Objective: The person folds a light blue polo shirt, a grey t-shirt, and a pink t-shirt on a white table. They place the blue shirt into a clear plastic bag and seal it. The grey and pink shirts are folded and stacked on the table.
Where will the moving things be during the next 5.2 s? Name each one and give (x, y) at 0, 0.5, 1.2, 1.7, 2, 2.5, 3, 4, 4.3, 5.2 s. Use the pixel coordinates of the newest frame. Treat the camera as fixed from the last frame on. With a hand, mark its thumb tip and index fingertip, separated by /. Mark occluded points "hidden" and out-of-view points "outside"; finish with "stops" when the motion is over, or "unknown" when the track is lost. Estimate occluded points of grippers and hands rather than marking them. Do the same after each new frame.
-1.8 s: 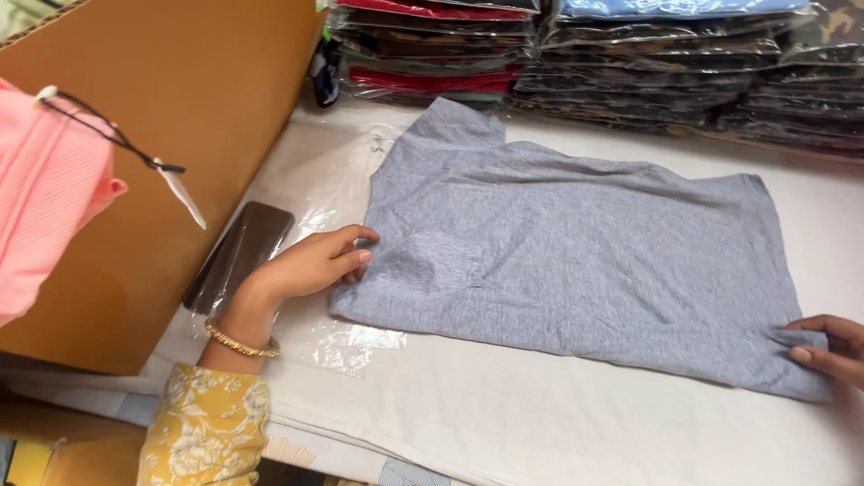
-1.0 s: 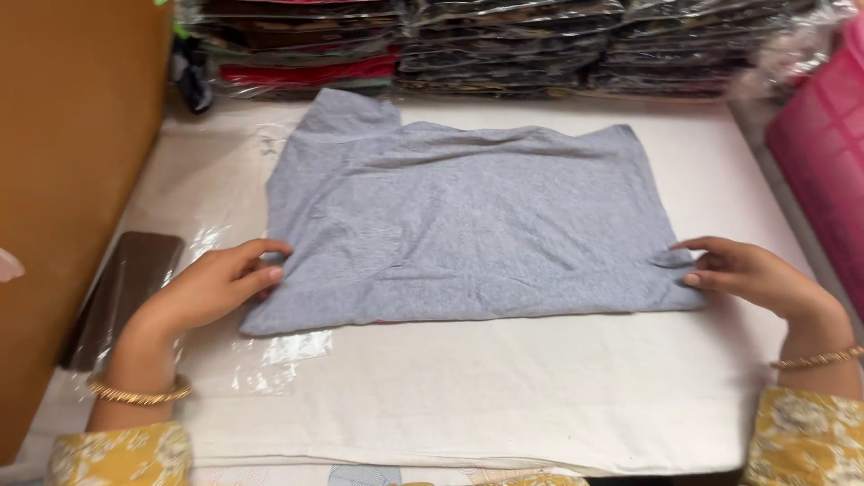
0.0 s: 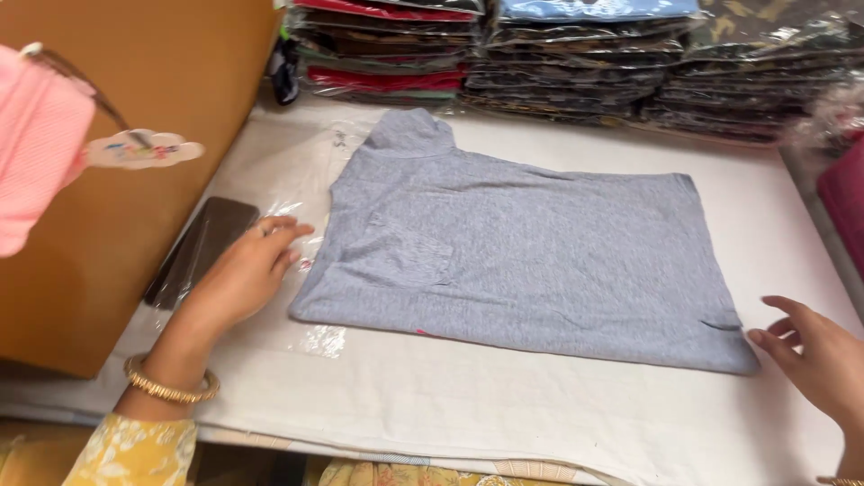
grey printed t-shirt: (520, 257) (534, 256) (511, 259) (525, 262) (497, 257) (527, 273) (533, 289) (514, 288) (510, 290) (534, 291)
left hand: (302, 259)/(317, 236) (398, 239)/(400, 209) (441, 316)/(456, 265) (469, 290)/(473, 246) (396, 193)/(393, 162) (414, 136)/(406, 120) (351, 201)/(359, 188) (366, 206)/(371, 179) (410, 237)/(414, 200) (555, 360)/(562, 310)
right hand: (739, 338)/(748, 307) (640, 321)/(643, 300) (622, 341)/(621, 290) (566, 310)/(558, 259) (615, 215)/(617, 183) (677, 202)/(674, 190) (709, 271)/(698, 252) (753, 273)/(727, 256) (615, 270)/(618, 232) (700, 261)/(701, 244)

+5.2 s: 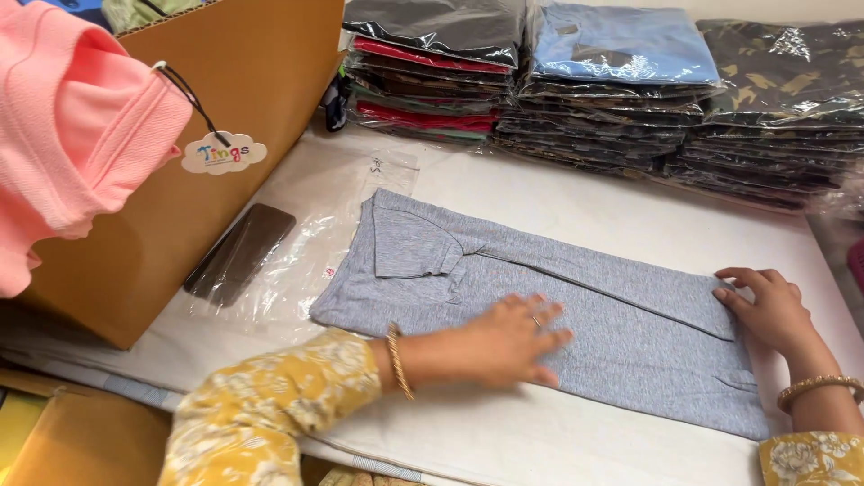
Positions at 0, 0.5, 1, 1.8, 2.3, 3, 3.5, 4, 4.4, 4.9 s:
grey printed t-shirt: (547, 308) (544, 314) (556, 310) (566, 301) (565, 302) (515, 288) (503, 291) (480, 284) stops
left hand: (552, 368)/(564, 321) (576, 337)/(593, 301) (414, 273)/(417, 257) (382, 192)/(384, 167) (347, 249)/(334, 257) (541, 392)/(565, 347) (751, 419)/(756, 405) (617, 366)/(602, 374) (638, 394)/(652, 383) (681, 412)/(691, 402)
right hand: (718, 293)/(721, 276) (726, 287)/(729, 277) (732, 285)/(735, 275) (737, 280)/(740, 270) (740, 278)/(745, 274) (724, 277)/(739, 271) (720, 275)/(733, 253) (630, 238)/(632, 224) (678, 264)/(658, 251) (670, 266)/(653, 255)

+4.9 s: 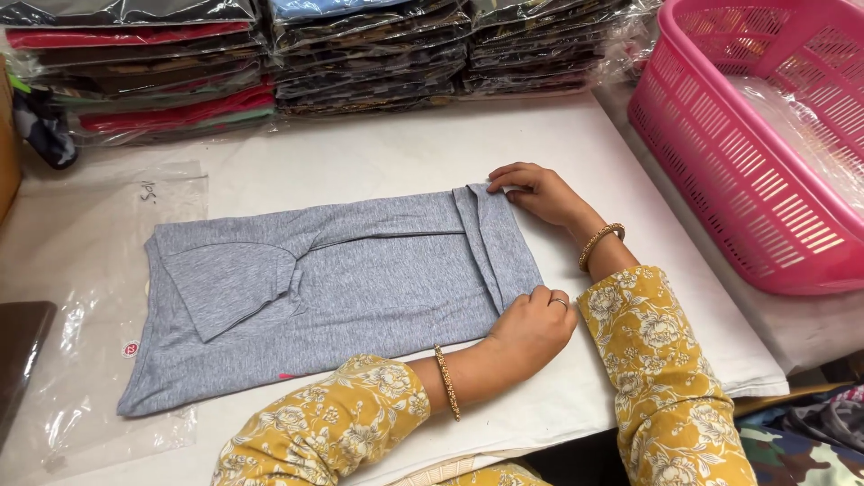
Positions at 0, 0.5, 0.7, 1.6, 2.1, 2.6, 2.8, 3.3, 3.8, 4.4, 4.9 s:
grey printed t-shirt: (344, 288) (342, 282) (305, 282) (255, 275) (371, 153) (389, 236) (384, 239) (390, 237) stops
left hand: (555, 325)/(559, 314) (517, 321)/(516, 311) (404, 320)/(382, 317) (152, 352)/(124, 342) (246, 82)/(237, 59) (302, 322)/(307, 289) (270, 263)/(272, 257) (326, 269)/(304, 250) (315, 271)/(304, 255) (380, 200)/(370, 173) (335, 177)/(318, 156)
right hand: (507, 199)/(490, 195) (494, 177)/(482, 176) (396, 157)/(389, 155) (214, 149)/(217, 137) (462, 52)/(460, 38) (493, 274)/(480, 257) (511, 214)/(501, 202) (493, 225)/(487, 220) (487, 233)/(482, 227) (403, 189)/(404, 159) (419, 182)/(430, 156)

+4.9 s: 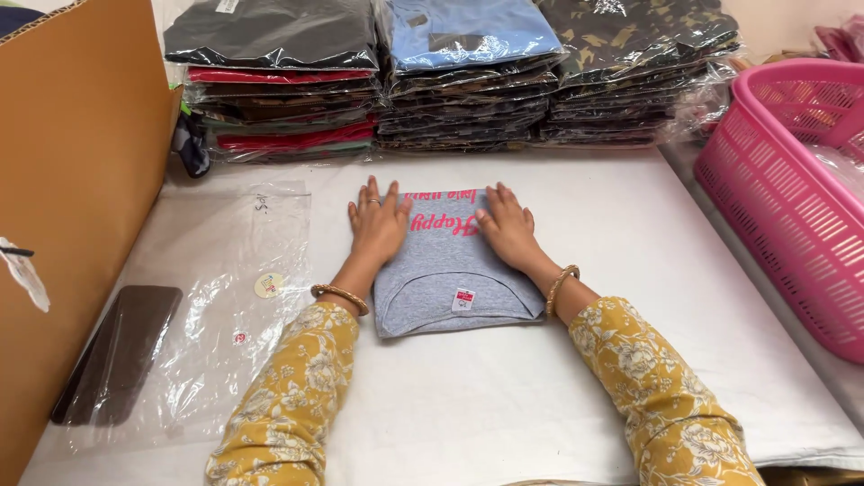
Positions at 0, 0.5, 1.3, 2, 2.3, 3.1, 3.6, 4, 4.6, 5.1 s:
grey printed t-shirt: (452, 261) (456, 263) (450, 259) (444, 251) (446, 253) (447, 253) (451, 259) (456, 261) (455, 257) (575, 217)
left hand: (407, 206)/(391, 186) (395, 288)/(368, 259) (373, 281)/(376, 267) (368, 290)/(363, 275) (386, 291)/(375, 270) (372, 298)/(368, 284) (400, 289)/(376, 275) (456, 227)/(438, 195) (397, 284)/(374, 243) (523, 188)/(519, 170)
right hand: (484, 216)/(495, 192) (520, 282)/(526, 275) (504, 294)/(500, 279) (413, 315)/(407, 302) (411, 292)/(402, 278) (433, 278)/(431, 270) (503, 251)/(520, 230) (460, 224)/(470, 195) (503, 269)/(522, 254) (651, 192)/(650, 168)

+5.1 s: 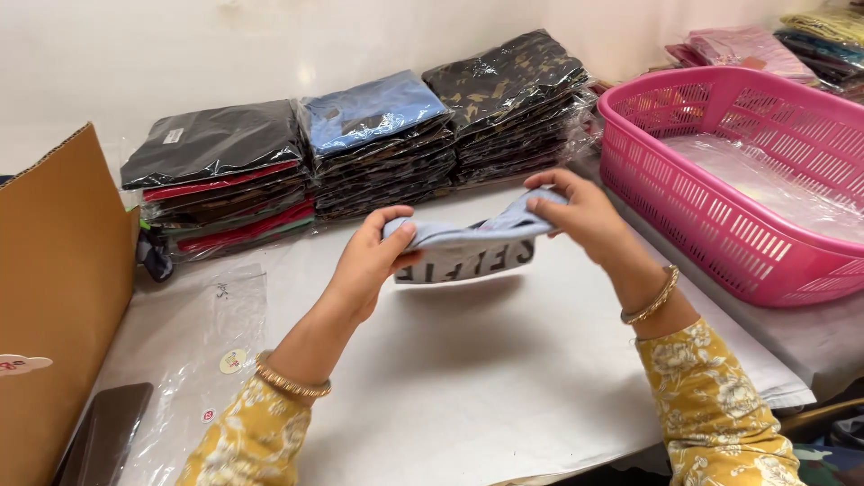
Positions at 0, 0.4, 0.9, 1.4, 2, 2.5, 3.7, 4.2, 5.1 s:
grey printed t-shirt: (466, 243) (570, 160) (563, 196) (570, 210) (534, 215) stops
pink t-shirt: hidden hidden hidden hidden outside outside (376, 347) (359, 369) (373, 289)
left hand: (412, 230)/(413, 217) (521, 187)/(520, 175) (544, 252)/(535, 232) (540, 325)/(531, 293) unknown
right hand: (525, 208)/(522, 189) (628, 159)/(625, 144) (633, 204)/(627, 195) (567, 227)/(567, 205) (563, 235)/(562, 219) (557, 233)/(558, 220) (462, 276)/(455, 269) (396, 284)/(390, 269) (629, 153)/(615, 145)

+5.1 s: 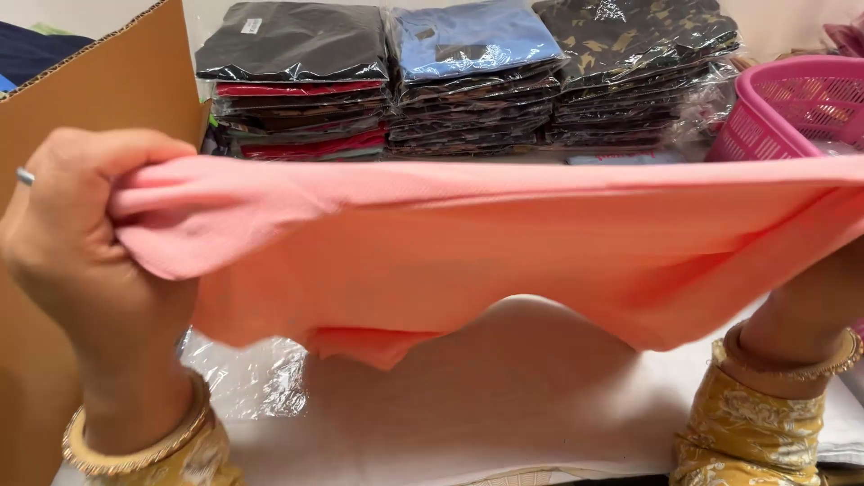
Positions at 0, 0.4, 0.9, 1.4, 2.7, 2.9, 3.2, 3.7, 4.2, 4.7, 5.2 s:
pink t-shirt: (486, 243) (440, 273) (420, 268) (442, 276) (439, 277) (441, 276) (442, 269) (453, 248) (456, 244) (452, 245) (449, 250)
left hand: (230, 173)/(220, 156) (317, 166)/(310, 121) (325, 424)/(345, 384) (397, 298)/(407, 260) (314, 441)/(329, 405) (285, 423)/(305, 401) (287, 431)/(305, 387) (300, 251)/(311, 246) (310, 320)/(319, 295) (294, 322)/(313, 283) (337, 274)/(330, 243)
right hand: (828, 150)/(815, 136) (620, 142)/(623, 125) (607, 323)/(591, 295) (497, 295)/(487, 256) (646, 364)/(631, 339) (662, 344)/(647, 326) (644, 379)/(629, 350) (614, 249)/(609, 247) (614, 292)/(601, 251) (615, 284)/(611, 265) (576, 275)/(571, 242)

